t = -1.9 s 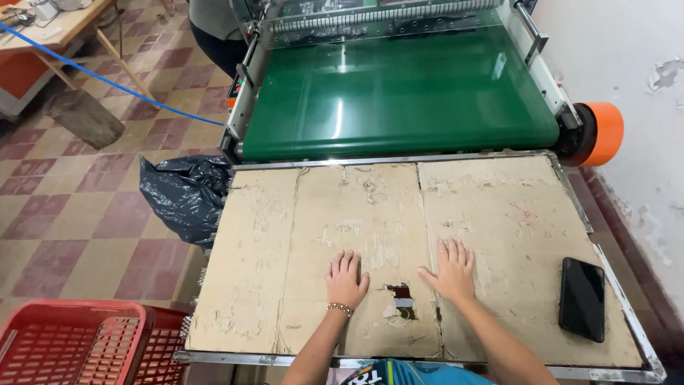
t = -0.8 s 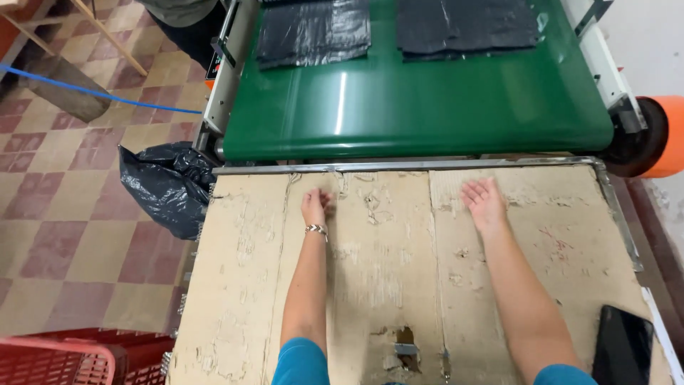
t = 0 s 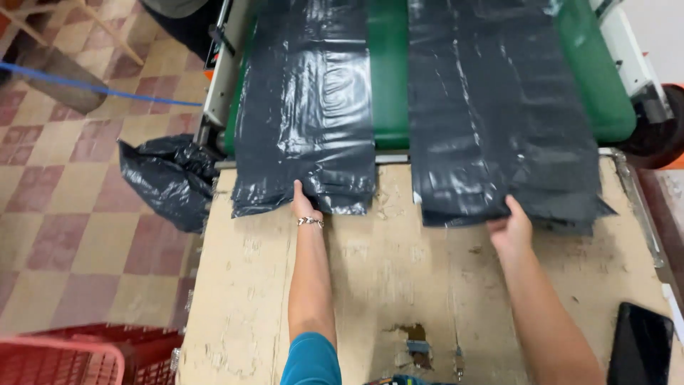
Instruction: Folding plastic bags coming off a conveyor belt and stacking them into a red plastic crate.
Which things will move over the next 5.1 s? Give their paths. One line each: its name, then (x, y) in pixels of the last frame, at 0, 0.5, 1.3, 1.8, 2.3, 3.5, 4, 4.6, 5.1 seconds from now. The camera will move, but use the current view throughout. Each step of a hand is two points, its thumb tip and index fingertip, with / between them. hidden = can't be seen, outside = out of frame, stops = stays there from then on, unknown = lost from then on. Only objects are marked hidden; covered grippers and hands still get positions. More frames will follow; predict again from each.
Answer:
black plastic bag bundle: (307, 107) (245, 245) (240, 305) (219, 333) (228, 342) (268, 304) (278, 288) (264, 297) (253, 292)
black plastic bag bundle: (500, 112) (399, 333) stops
left hand: (298, 176)/(301, 186) (276, 283)/(281, 285) (324, 364)/(320, 322) outside/(294, 354) (243, 355)/(241, 342) (236, 332)/(233, 325) (245, 311)/(240, 309) (165, 330)/(204, 323) (199, 341)/(195, 328)
right hand: (507, 190)/(504, 196) (404, 296)/(385, 298) (362, 310)/(371, 305) (339, 302)/(350, 293) (345, 307)/(363, 289) (372, 305)/(397, 296) (363, 280)/(376, 282) (351, 311)/(367, 312) (310, 341)/(337, 329)

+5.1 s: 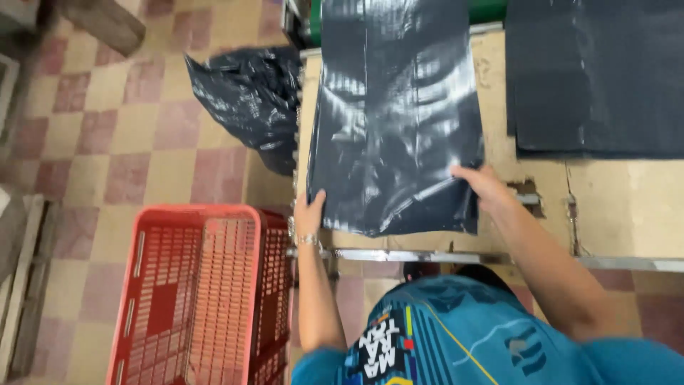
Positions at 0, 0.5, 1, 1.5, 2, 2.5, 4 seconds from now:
black plastic bag bundle: (395, 118) (411, 161) (402, 118) (401, 114) (393, 114) (396, 117) (413, 144)
left hand: (326, 189)/(315, 185) (299, 212)/(309, 202) (329, 104)/(311, 104) (346, 204)/(337, 214) (360, 162)/(338, 152) (392, 133)/(383, 122) (396, 132)/(385, 110)
right hand: (443, 170)/(460, 169) (586, 201)/(573, 167) (459, 55)/(458, 56) (479, 181)/(500, 174) (467, 92)/(483, 90) (427, 53)/(437, 46) (385, 126)/(383, 106)

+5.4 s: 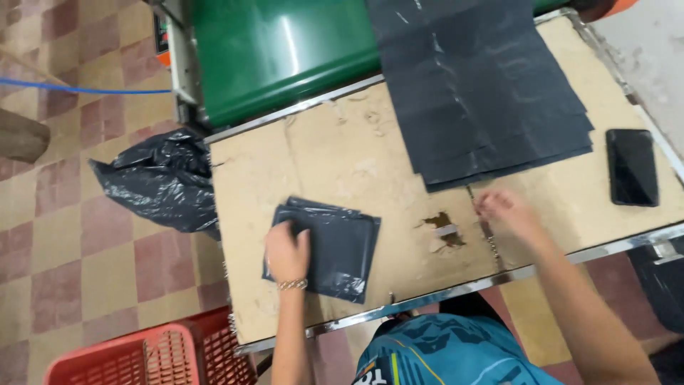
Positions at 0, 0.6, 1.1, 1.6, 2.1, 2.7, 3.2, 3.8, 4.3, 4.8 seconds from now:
black plastic bag bundle: (476, 86) (451, 74) (459, 71) (460, 33) (466, 17) (503, 112) (492, 156) (439, 119) (447, 114) (479, 134)
left hand: (305, 230)/(289, 221) (496, 137)/(497, 134) (521, 158)/(506, 131) (437, 135)/(437, 119) (439, 111)/(444, 98) (496, 216)/(493, 220) (465, 200)/(498, 178) (386, 140)/(359, 133) (402, 206)/(383, 208) (445, 183)/(423, 165)
right hand: (484, 198)/(481, 195) (564, 88)/(583, 86) (546, 94)/(559, 93) (556, 18)/(568, 9) (562, 101)/(540, 97) (600, 156)/(600, 131) (628, 165)/(636, 172) (497, 64)/(494, 67) (538, 170)/(542, 174) (526, 116)/(554, 99)

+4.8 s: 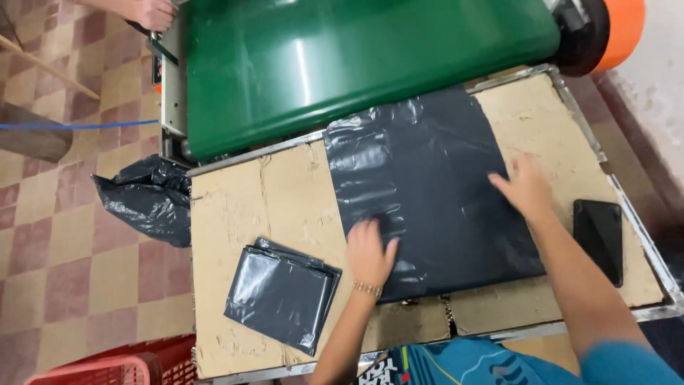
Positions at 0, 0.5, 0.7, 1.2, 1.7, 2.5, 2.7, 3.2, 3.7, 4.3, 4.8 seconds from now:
black plastic bag bundle: (433, 195) (432, 190) (432, 183) (435, 234) (439, 240) (471, 267) (478, 256) (482, 250) (442, 288) (276, 291) (265, 314)
left hand: (397, 239)/(377, 220) (405, 194)/(401, 183) (360, 177)/(379, 175) (346, 249)/(335, 238) (363, 293)/(370, 286) (434, 240)/(436, 265) (430, 242)/(430, 241) (436, 233)/(419, 227) (387, 325)/(388, 317) (257, 273)/(239, 264) (242, 296)/(234, 288)
right hand: (483, 178)/(512, 163) (463, 122)/(477, 109) (472, 128)/(480, 107) (520, 246)/(507, 222) (523, 254)/(516, 251) (479, 325)/(476, 328) (510, 285)/(492, 289) (506, 294)/(508, 296) (458, 261)/(460, 263) (281, 315)/(304, 298) (305, 294)/(307, 268)

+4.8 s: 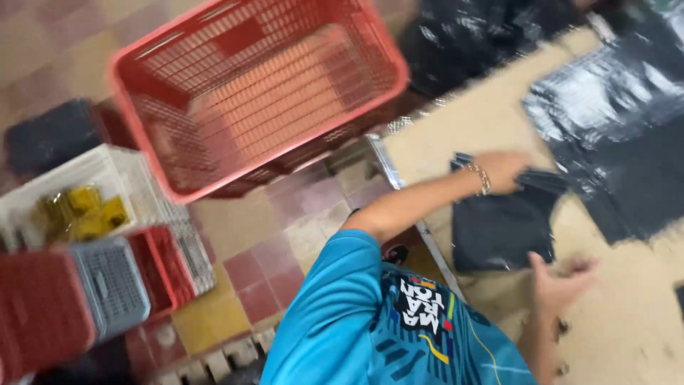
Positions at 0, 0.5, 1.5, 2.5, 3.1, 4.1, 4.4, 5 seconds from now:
black plastic bag bundle: (504, 217) (273, 69) (292, 119) stops
black plastic bag bundle: (618, 134) (618, 134) outside outside outside (607, 219) (594, 198) (606, 197)
right hand: (532, 251)/(572, 250) (308, 108)/(328, 99) (626, 214)/(645, 223) outside outside outside outside outside

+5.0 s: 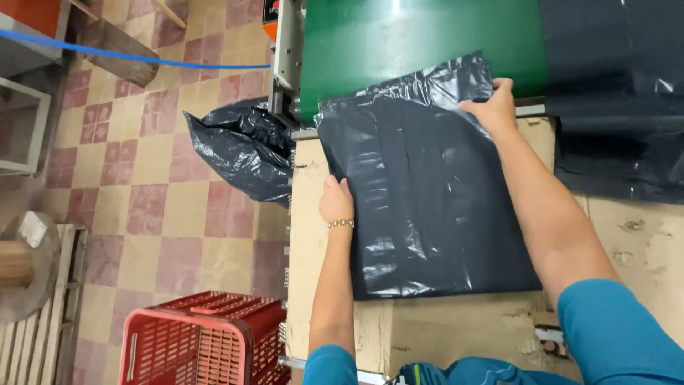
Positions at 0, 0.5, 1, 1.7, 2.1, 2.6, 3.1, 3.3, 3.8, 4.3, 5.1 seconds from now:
black plastic bag bundle: (427, 187) (416, 239) (424, 252) (421, 263) (403, 284) (393, 298) (378, 300) stops
black plastic bag bundle: (618, 102) (618, 102) (618, 102) (618, 102) (618, 102) (618, 102) outside outside outside outside (682, 266)
left hand: (345, 182)/(334, 184) (361, 224)/(368, 213) (393, 226)/(375, 205) (378, 323)/(371, 322) (334, 280)/(357, 283) (384, 263)/(371, 251) (559, 137)/(540, 134) (576, 136)/(566, 132) (543, 201)/(526, 221) (529, 378)/(554, 364) (522, 246)/(511, 220)
right hand: (462, 106)/(492, 86) (488, 252)/(494, 242) (423, 247)/(420, 231) (397, 342)/(391, 316) (443, 329)/(437, 329) (628, 292)/(629, 277) outside outside outside outside outside

